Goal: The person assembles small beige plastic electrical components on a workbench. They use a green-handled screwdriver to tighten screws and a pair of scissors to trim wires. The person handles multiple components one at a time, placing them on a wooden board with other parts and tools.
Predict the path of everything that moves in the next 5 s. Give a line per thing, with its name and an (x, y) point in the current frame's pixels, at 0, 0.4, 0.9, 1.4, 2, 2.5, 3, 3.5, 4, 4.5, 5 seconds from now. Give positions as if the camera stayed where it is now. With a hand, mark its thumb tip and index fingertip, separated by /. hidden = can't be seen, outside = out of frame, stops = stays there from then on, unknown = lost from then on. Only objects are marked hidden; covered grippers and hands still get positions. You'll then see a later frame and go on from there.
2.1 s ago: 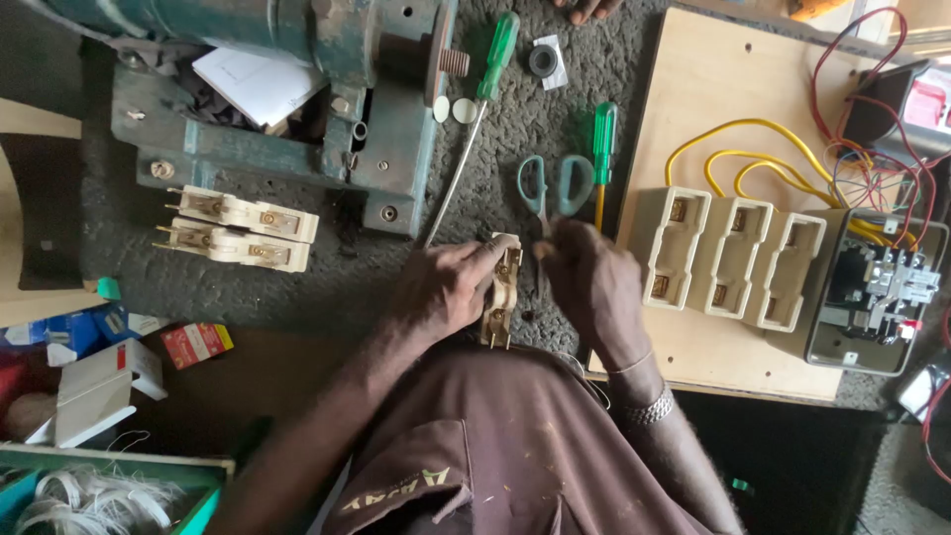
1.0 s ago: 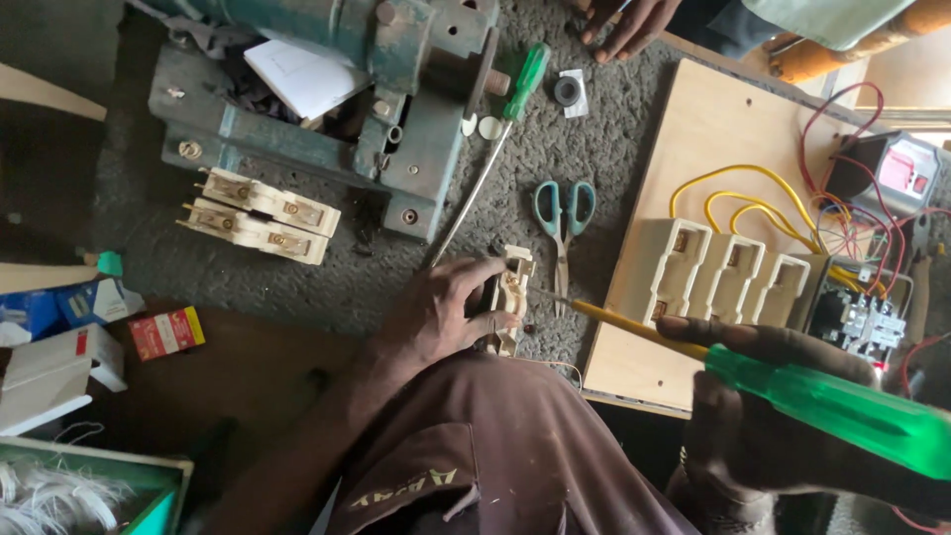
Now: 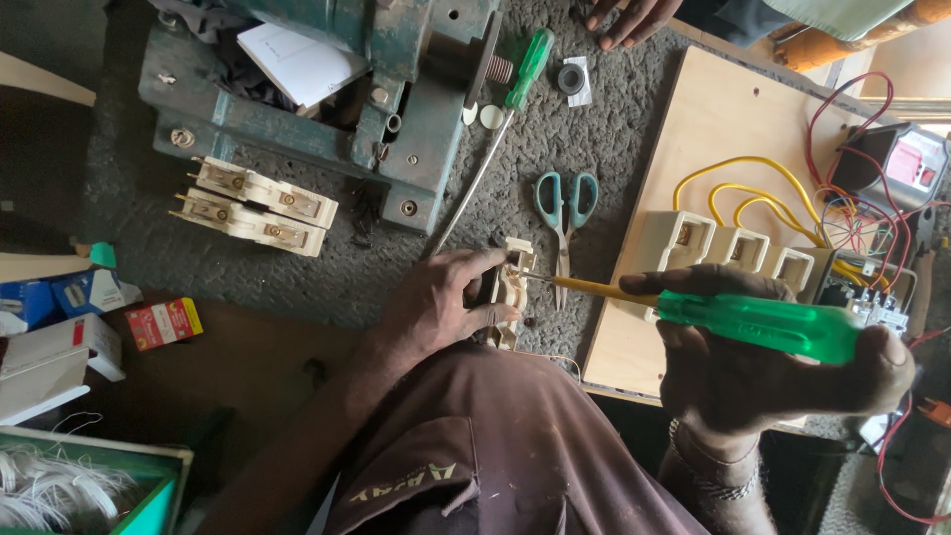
green-handled screwdriver with yellow shaft: (684, 309) (679, 307) (638, 309) (611, 303) (616, 315) (605, 330) (618, 328) (619, 332) (579, 289) (565, 314) (752, 324)
left hand: (515, 318)/(501, 253) (516, 317)/(501, 252) (518, 313)/(500, 262) (515, 314)/(498, 261) (513, 308)/(501, 266) (515, 309)/(496, 276) (516, 306)/(501, 265) (515, 307)/(505, 267) (516, 305)/(502, 265) (515, 301)/(503, 264) (509, 295)/(493, 262)
right hand: (673, 317)/(710, 281) (705, 321)/(726, 275) (660, 358)/(709, 288) (587, 307)/(721, 274) (590, 329)/(750, 331) (591, 322)/(739, 346) (705, 434)/(642, 384) (655, 396)/(611, 362) (741, 331)/(672, 307) (700, 360)/(634, 355) (767, 267)/(814, 180)

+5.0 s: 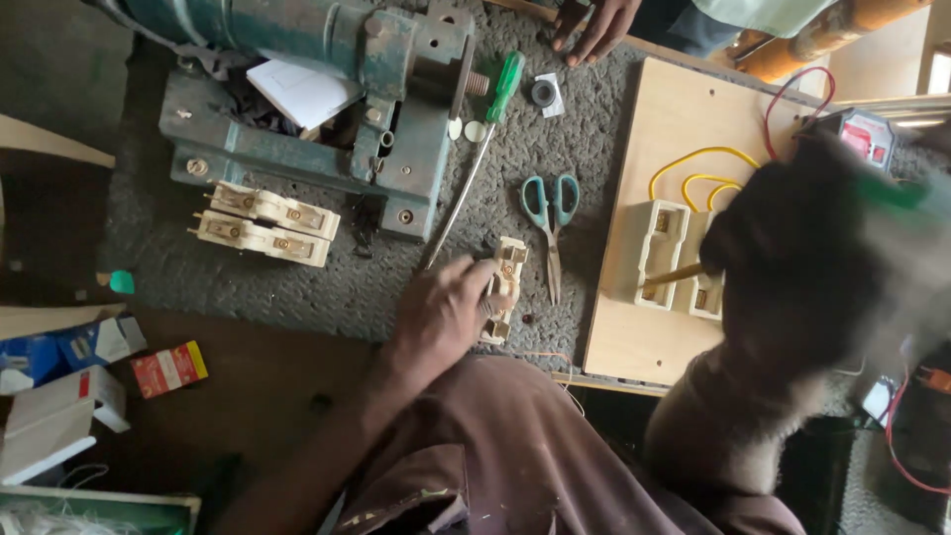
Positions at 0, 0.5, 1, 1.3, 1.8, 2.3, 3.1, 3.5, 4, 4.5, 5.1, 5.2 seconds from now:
beige ceramic fuse carrier: (504, 290) (498, 296) (490, 273) (485, 278) (526, 274) (543, 263) (547, 262) (538, 215) (509, 277) (555, 285) (535, 271) (533, 270)
green-handled screwdriver with yellow shaft: (721, 266) (533, 277) stops
teal-handled scissors: (551, 232) (564, 206) (547, 242) stops
thin copper fuse wire: (556, 355) (556, 355) hidden hidden hidden (641, 434) hidden hidden hidden (568, 282) hidden hidden
left hand: (505, 296)/(487, 267) (470, 284)/(512, 238) (481, 295)/(468, 260) (506, 298)/(467, 267) (520, 282)/(523, 250) (531, 283)/(534, 247) (534, 276)/(540, 219) (538, 232)/(544, 207) (481, 263)/(526, 242) (535, 288)/(558, 254) (491, 263)/(548, 234) (483, 254)/(554, 238)
right hand: (724, 213)/(756, 140) (554, 213)/(581, 176) (513, 365)/(524, 333) (502, 335)/(516, 324) (527, 353)/(527, 348) (531, 373)/(522, 367) (534, 331)/(516, 312) (548, 300)/(539, 291) (492, 332)/(494, 315) (513, 322)/(522, 257) (515, 324)/(524, 339) (518, 329)/(521, 342)

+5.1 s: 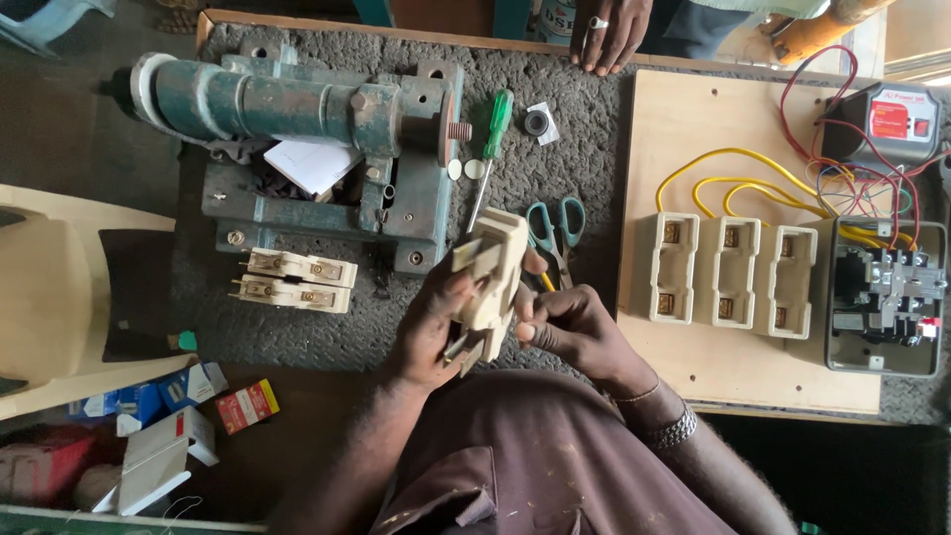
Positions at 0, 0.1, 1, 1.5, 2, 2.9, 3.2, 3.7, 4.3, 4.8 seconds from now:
beige ceramic fuse carrier: (489, 282) (487, 282) (586, 339) (746, 274) (696, 237) (654, 224) (657, 229) (684, 261) stops
thin copper fuse wire: hidden hidden (685, 397) (600, 367) (597, 352) (596, 317) (599, 316) (584, 312) (508, 341) (483, 288)
left hand: (455, 279)/(517, 245) (447, 272)/(523, 248) (541, 294)/(522, 309) (528, 300)/(527, 334) (536, 295)/(528, 333) (554, 273)/(536, 309) (551, 279)/(524, 304) (520, 266)/(513, 283) (487, 292)/(481, 271) (278, 269)/(283, 283)
right hand: (518, 333)/(531, 346) (519, 337)/(525, 350) (639, 336)/(610, 292) (738, 293)/(789, 244) (690, 254)/(721, 194) (656, 256)/(683, 193) (656, 251)/(690, 197) (726, 209)/(758, 169) (507, 369)/(533, 373) (514, 325)/(492, 305)

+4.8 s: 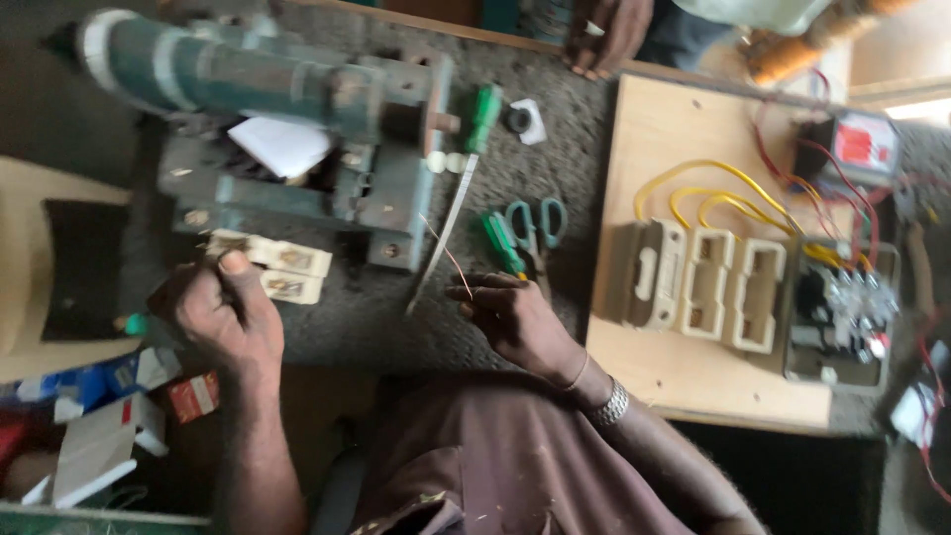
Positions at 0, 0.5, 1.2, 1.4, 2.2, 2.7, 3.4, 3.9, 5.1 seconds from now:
beige ceramic fuse carrier: (285, 287) (285, 287) (448, 306) (491, 295) (495, 296) (505, 308) stops
green-handled screwdriver with yellow shaft: (510, 257) (510, 257) (510, 257) (510, 257) (559, 300) (676, 313) (619, 280) (584, 303) (597, 302)
teal-handled scissors: (536, 250) (536, 250) (536, 250) (536, 250) (579, 239) (558, 252) stops
thin copper fuse wire: (462, 279) (514, 243) (554, 275) (553, 281) (614, 416) stops
left hand: (248, 250)/(252, 264) (346, 304)/(196, 264) (463, 357)/(427, 258) (509, 347)/(489, 236) (479, 274)/(475, 240) (498, 280)/(500, 254) (521, 338)/(515, 266) stops
right hand: (490, 318)/(469, 296) (522, 277)/(513, 259) (559, 324)/(550, 323) (548, 312)/(543, 316) (521, 253)/(551, 231) (699, 312)/(836, 274) (620, 277)/(761, 251) (585, 302)/(666, 271) (608, 309)/(641, 273)

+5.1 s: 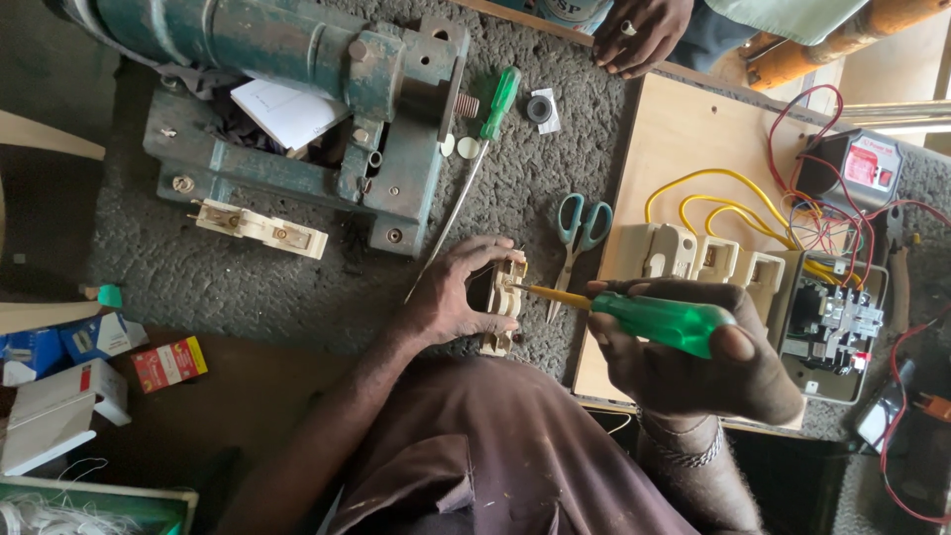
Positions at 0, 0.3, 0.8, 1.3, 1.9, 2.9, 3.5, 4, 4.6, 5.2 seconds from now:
green-handled screwdriver with yellow shaft: (612, 308) (607, 303) (567, 282) (595, 315) (573, 323) (608, 305) (569, 310) (581, 293) (582, 311) (545, 269)
left hand: (514, 331)/(514, 258) (513, 330)/(514, 257) (516, 329)/(511, 256) (511, 297)/(521, 262) (557, 321)/(543, 281) (547, 298)/(562, 286) (528, 294)/(545, 282) (537, 302)/(557, 283) (535, 291)/(550, 288) (515, 327)/(511, 249)
right hand: (619, 316)/(660, 282) (616, 304)/(678, 268) (749, 308)/(679, 281) (776, 304)/(647, 316) (536, 334)/(549, 286) (563, 308)/(619, 268) (532, 311)/(593, 279) (550, 303)/(639, 267) (571, 347)/(610, 291) (669, 337)/(648, 321)

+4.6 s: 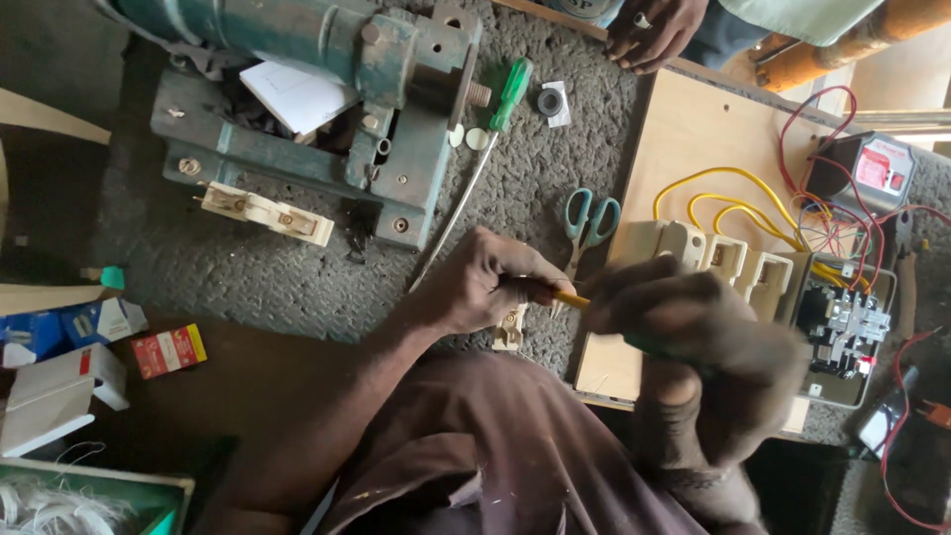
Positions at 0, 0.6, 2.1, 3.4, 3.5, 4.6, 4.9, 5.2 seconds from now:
green-handled screwdriver with yellow shaft: (602, 311) (582, 274) (680, 286) (578, 281) (565, 275) (567, 267) (588, 284) (577, 295)
left hand: (546, 290)/(562, 287) (522, 325)/(521, 247) (525, 331)/(519, 243) (526, 324)/(524, 249) (525, 325)/(523, 250) (519, 289)/(538, 248) (555, 296)/(554, 281) (568, 319)/(542, 277)
right hand: (599, 346)/(636, 290) (701, 338)/(676, 322) (946, 362)/(820, 248) (747, 318)/(692, 273) (706, 316)/(673, 265) (682, 299)/(642, 256) (668, 283)/(656, 180) (560, 309)/(571, 286)

